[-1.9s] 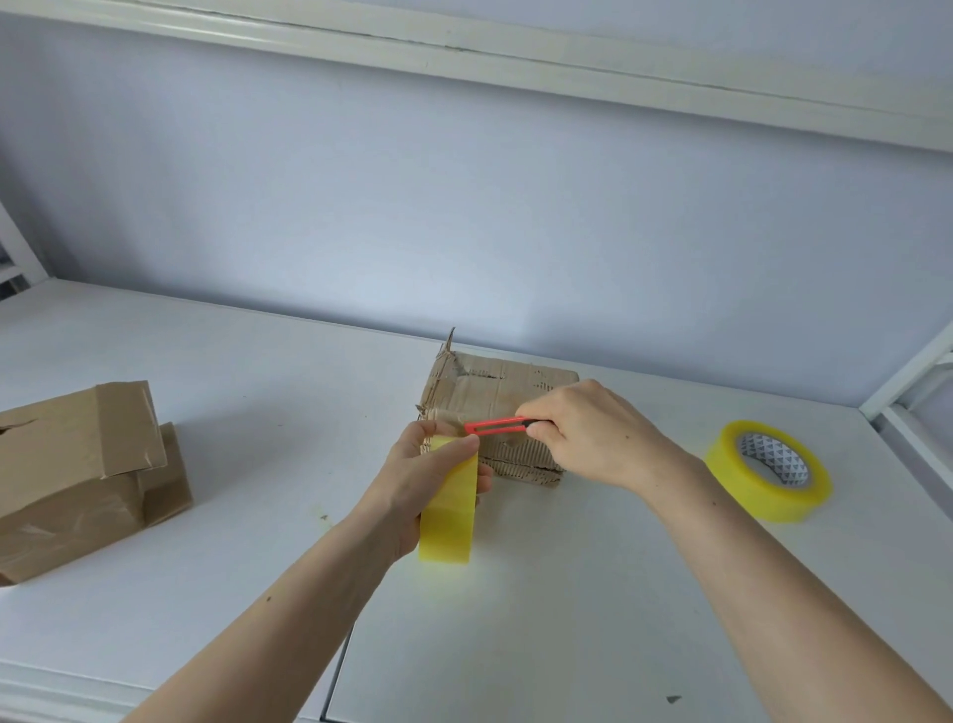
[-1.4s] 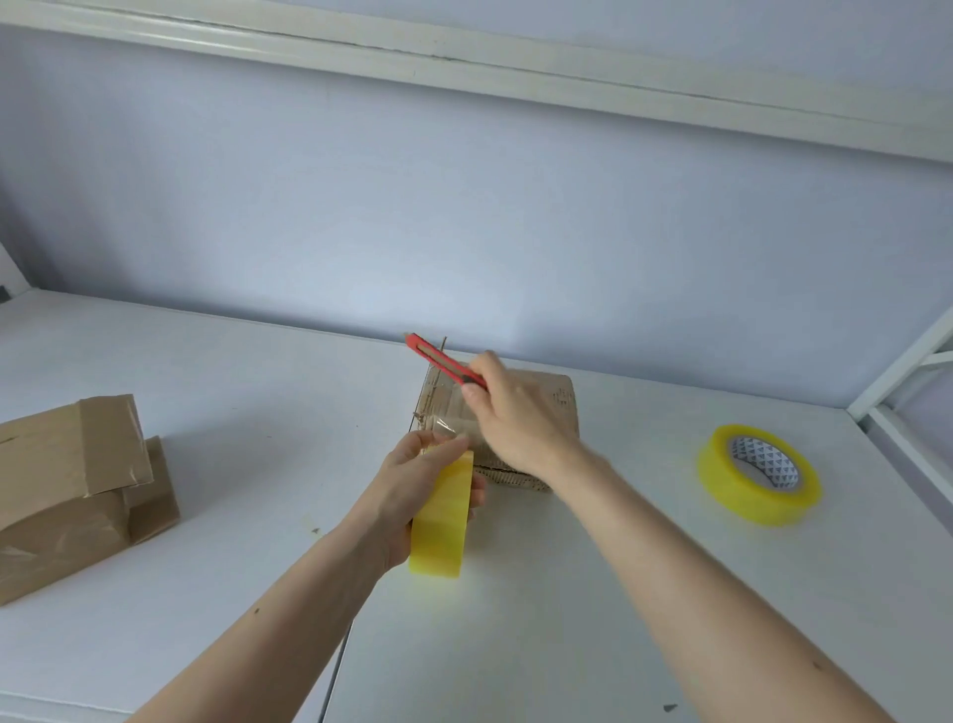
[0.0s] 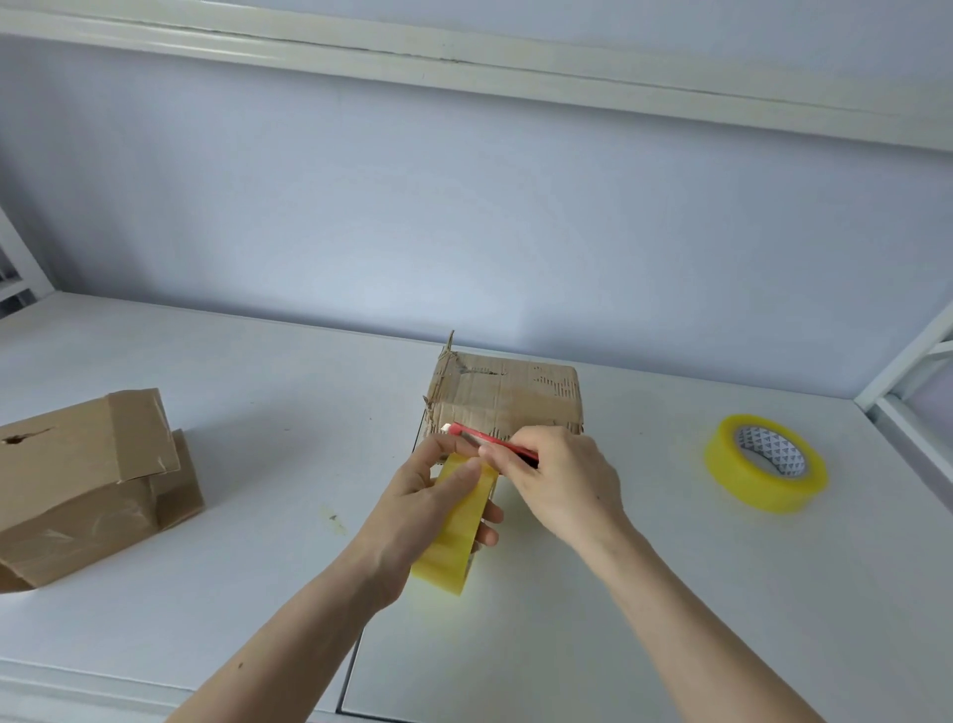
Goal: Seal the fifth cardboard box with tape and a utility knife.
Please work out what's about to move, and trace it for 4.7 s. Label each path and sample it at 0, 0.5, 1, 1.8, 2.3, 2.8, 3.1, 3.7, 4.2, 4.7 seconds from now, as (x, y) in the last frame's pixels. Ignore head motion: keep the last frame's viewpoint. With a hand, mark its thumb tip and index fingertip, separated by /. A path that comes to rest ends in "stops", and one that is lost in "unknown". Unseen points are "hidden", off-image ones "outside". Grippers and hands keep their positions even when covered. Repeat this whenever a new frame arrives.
yellow tape roll: (454, 523) (462, 525) (472, 510) (338, 467) (342, 473) (343, 477) (345, 480) (346, 483) (377, 445) (399, 487)
red utility knife: (500, 444) (502, 443) (500, 442) (405, 472) (391, 499) (389, 506) (392, 511) (396, 513) (432, 423) (474, 325)
left hand: (480, 456)/(485, 459) (488, 454)/(490, 460) (504, 464)/(474, 452) (410, 415)/(401, 375) (422, 455)/(458, 366) (421, 461)/(453, 371) (425, 468)/(453, 373) (426, 469)/(453, 375) (419, 372)/(395, 323) (456, 428)/(426, 404)
right hand: (482, 434)/(517, 466) (483, 433)/(523, 463) (491, 432)/(537, 473) (469, 324)/(471, 356) (474, 328)/(475, 361) (463, 364)/(479, 349) (465, 335)/(486, 319) (470, 353)/(494, 337) (390, 380)/(432, 411) (486, 330)/(495, 360)

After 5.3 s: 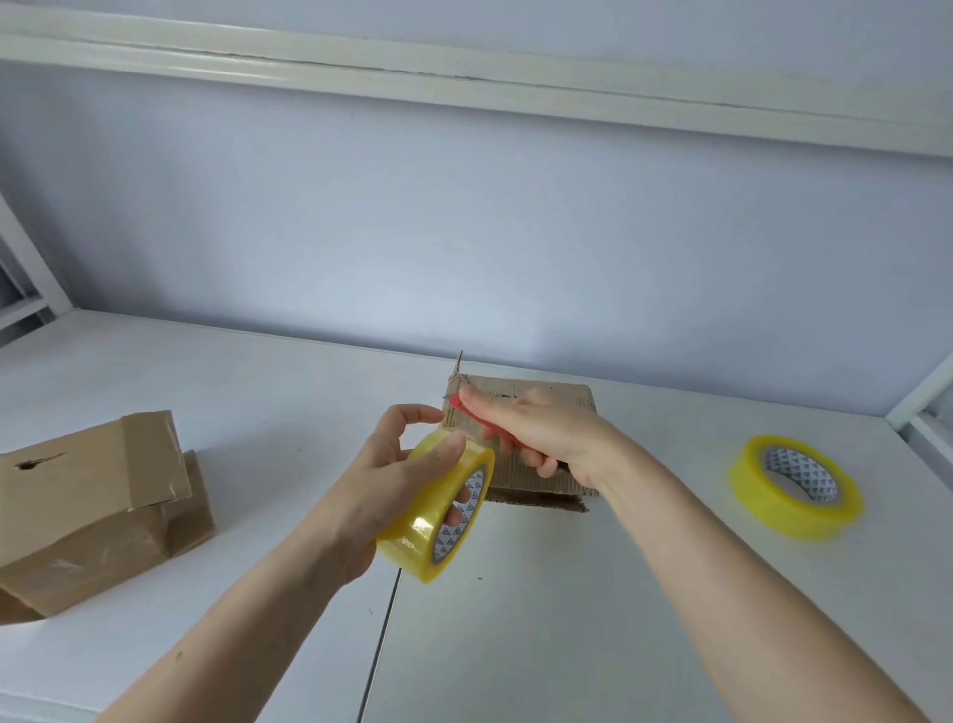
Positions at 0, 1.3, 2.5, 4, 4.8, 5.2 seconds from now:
small worn cardboard box: (523, 440) (523, 440) (523, 440) (512, 433) (502, 426) (489, 416)
yellow tape roll: (438, 504) (462, 563) (467, 560) (469, 520) (468, 506) (464, 493)
red utility knife: (482, 419) (485, 312) (571, 363) (615, 518) stops
left hand: (465, 440)/(449, 415) (481, 466)/(483, 489) (485, 483)/(499, 506) (488, 478)/(496, 483) (492, 444)/(496, 458) (486, 433)/(501, 452)
right hand: (456, 384)/(484, 442) (491, 329)/(498, 340) (563, 372)/(566, 380) (524, 469)/(508, 376) (480, 406)/(504, 375) (477, 400)/(510, 378)

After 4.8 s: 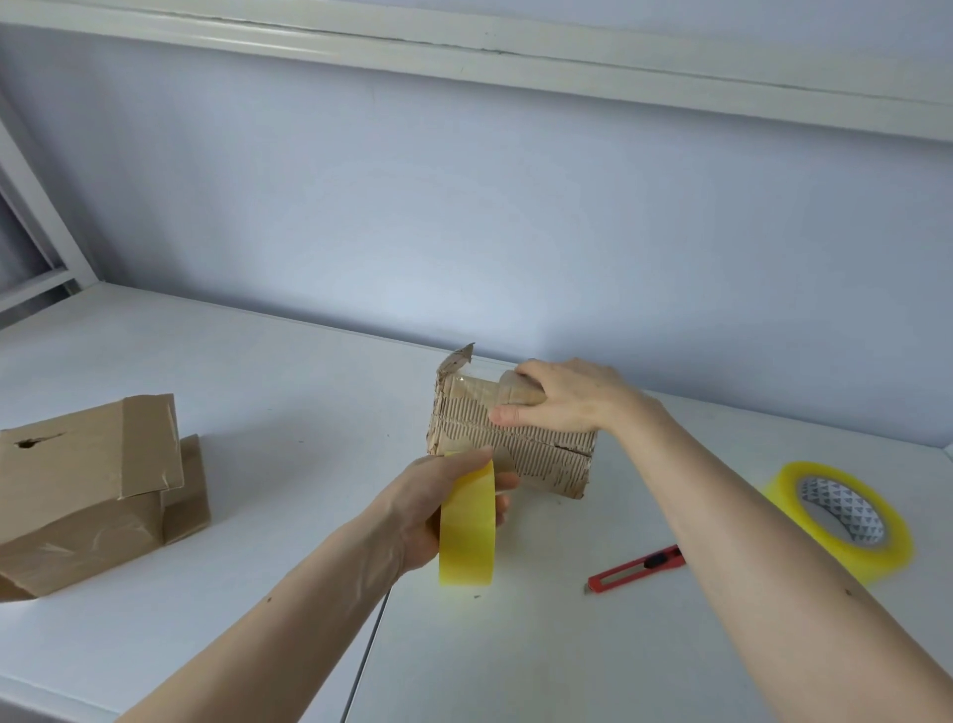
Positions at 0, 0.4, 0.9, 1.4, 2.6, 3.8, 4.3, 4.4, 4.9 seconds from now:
small worn cardboard box: (511, 434) (498, 422) (506, 399) (503, 391) (525, 402) (483, 411) (465, 408) stops
yellow tape roll: (468, 519) (463, 505) (464, 468) (466, 495) (477, 499) (420, 485) (415, 483) (414, 480) (407, 470)
left hand: (497, 455)/(502, 468) (492, 442)/(507, 464) (486, 418)/(500, 425) (488, 442)/(485, 444) (496, 434)/(451, 381) (442, 422)/(445, 412) (437, 413)/(429, 401) (433, 424)/(430, 401) (427, 440)/(429, 405)
right hand: (488, 411)/(518, 377) (486, 405)/(524, 382) (492, 359)/(532, 353) (496, 336)/(531, 349) (561, 352)/(569, 350) (500, 360)/(518, 350) (431, 401)/(430, 370) (435, 398)/(431, 368) (444, 426)/(431, 362)

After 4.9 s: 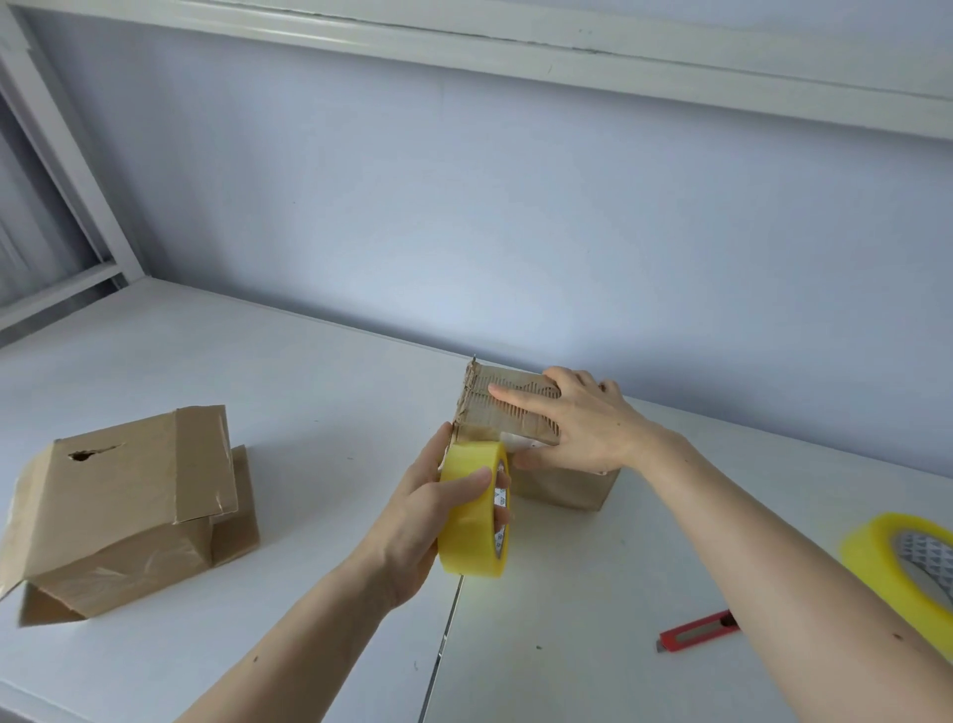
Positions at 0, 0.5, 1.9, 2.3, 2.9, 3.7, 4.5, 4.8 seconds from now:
small worn cardboard box: (536, 437) (539, 421) (540, 420) (546, 424) (556, 438) (541, 425) stops
yellow tape roll: (475, 508) (462, 497) (484, 490) (471, 492) (470, 432) (422, 425) (431, 435) (426, 436)
left hand: (494, 475)/(502, 440) (495, 459)/(497, 462) (516, 438)/(495, 448) (521, 465)/(458, 414) (500, 418)/(475, 343) (487, 441)/(459, 381) (492, 452)/(436, 384) (485, 450)/(432, 383)
right hand: (505, 454)/(492, 384) (512, 406)/(496, 361) (482, 350)/(533, 377) (492, 347)/(532, 376) (494, 348)/(532, 362) (519, 473)/(532, 390) (575, 481)/(546, 416) (562, 468)/(553, 417)

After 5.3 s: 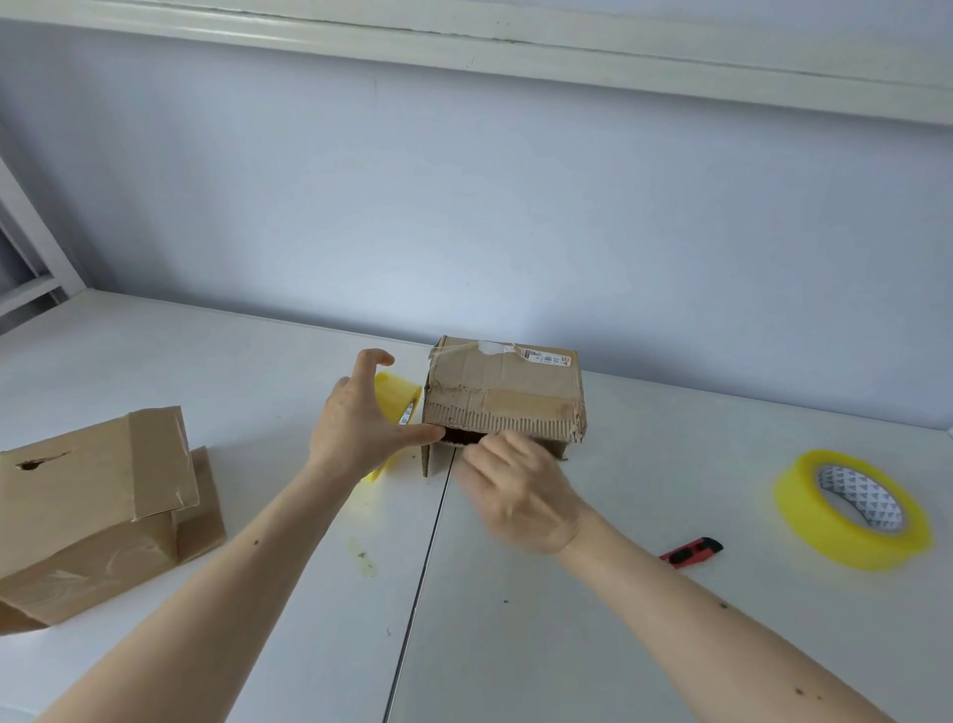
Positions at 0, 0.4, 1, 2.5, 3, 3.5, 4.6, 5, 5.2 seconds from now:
yellow tape roll: (387, 419) (391, 419) (393, 418) (402, 418) (401, 418) (401, 422) (459, 457) stops
left hand: (440, 430)/(392, 361) (448, 420)/(395, 360) (449, 405)/(393, 358) (447, 408)/(398, 362) (445, 411)/(398, 365) (436, 389)/(399, 358) (487, 427)/(429, 396) (490, 438)/(447, 409) (490, 439)/(450, 410)
right hand: (484, 459)/(472, 464) (434, 478)/(460, 467) (448, 465)/(459, 466) (495, 454)/(493, 395) (501, 395)/(499, 404) (502, 440)/(490, 385) (494, 413)/(491, 340) (496, 428)/(480, 364) (489, 420)/(475, 352)

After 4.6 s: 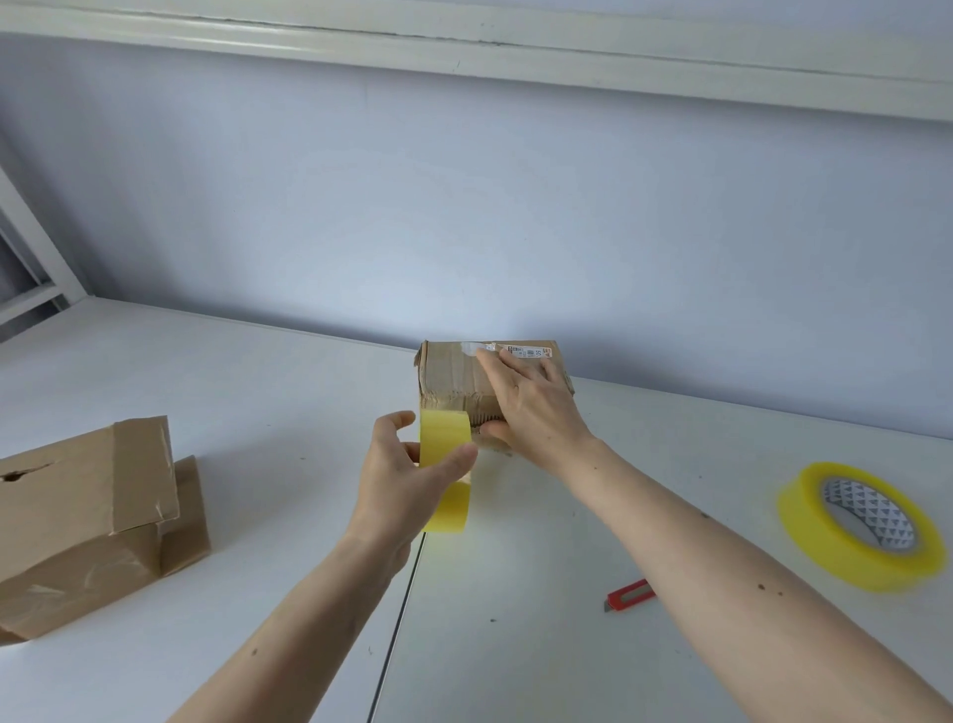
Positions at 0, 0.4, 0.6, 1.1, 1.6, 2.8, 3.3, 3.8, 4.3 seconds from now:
yellow tape roll: (445, 470) (447, 474) (446, 473) (433, 462) (426, 480) (433, 486) (428, 479) (446, 481) (454, 470)
left hand: (474, 439)/(416, 406) (477, 450)/(435, 420) (476, 452)/(437, 420) (476, 440)/(426, 409) (444, 422)/(423, 415) (466, 431)/(447, 430) (460, 413)/(456, 431) (475, 408)/(453, 435) (485, 418)/(461, 429)
right hand: (486, 422)/(483, 348) (489, 438)/(472, 373) (481, 430)/(467, 360) (474, 418)/(465, 346) (470, 408)/(469, 356) (479, 409)/(472, 355) (489, 390)/(488, 367) (471, 369)/(479, 363) (450, 345)/(465, 330)

